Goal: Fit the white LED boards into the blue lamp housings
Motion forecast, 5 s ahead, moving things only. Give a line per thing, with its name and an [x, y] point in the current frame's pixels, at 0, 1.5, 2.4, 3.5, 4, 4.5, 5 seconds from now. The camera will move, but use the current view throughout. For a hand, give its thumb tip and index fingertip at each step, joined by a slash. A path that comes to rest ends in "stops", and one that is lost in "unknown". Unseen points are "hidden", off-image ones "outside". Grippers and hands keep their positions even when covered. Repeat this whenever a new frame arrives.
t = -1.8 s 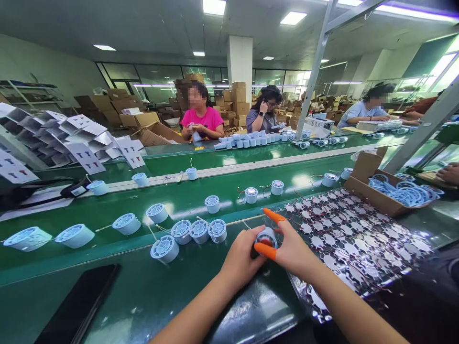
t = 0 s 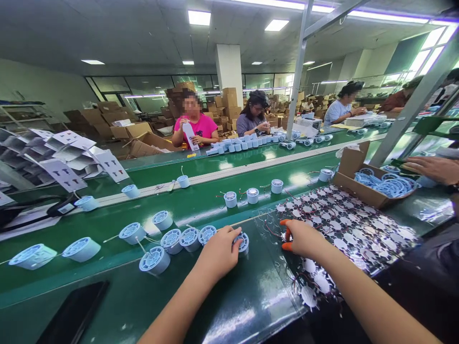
blue lamp housing: [242, 244] [254, 251] [261, 234] [218, 201] stops
blue lamp housing: [163, 220] [163, 220] [163, 220] [228, 224] [247, 250] [253, 251] [252, 247]
white LED board: [286, 232] [262, 247] hidden hidden hidden hidden hidden
white LED board: hidden hidden hidden [289, 231] [290, 226] [261, 232] [264, 235]
left hand: [239, 239]/[243, 232] [245, 255]/[258, 253] [248, 244]/[255, 226] [229, 229]/[229, 209] [243, 236]/[242, 246] [246, 242]/[252, 245] [241, 238]/[246, 243]
right hand: [288, 247]/[282, 231] [261, 256]/[256, 251] [248, 247]/[255, 213] [291, 238]/[288, 230] [289, 234]/[283, 226] [263, 240]/[260, 232] [266, 244]/[263, 234]

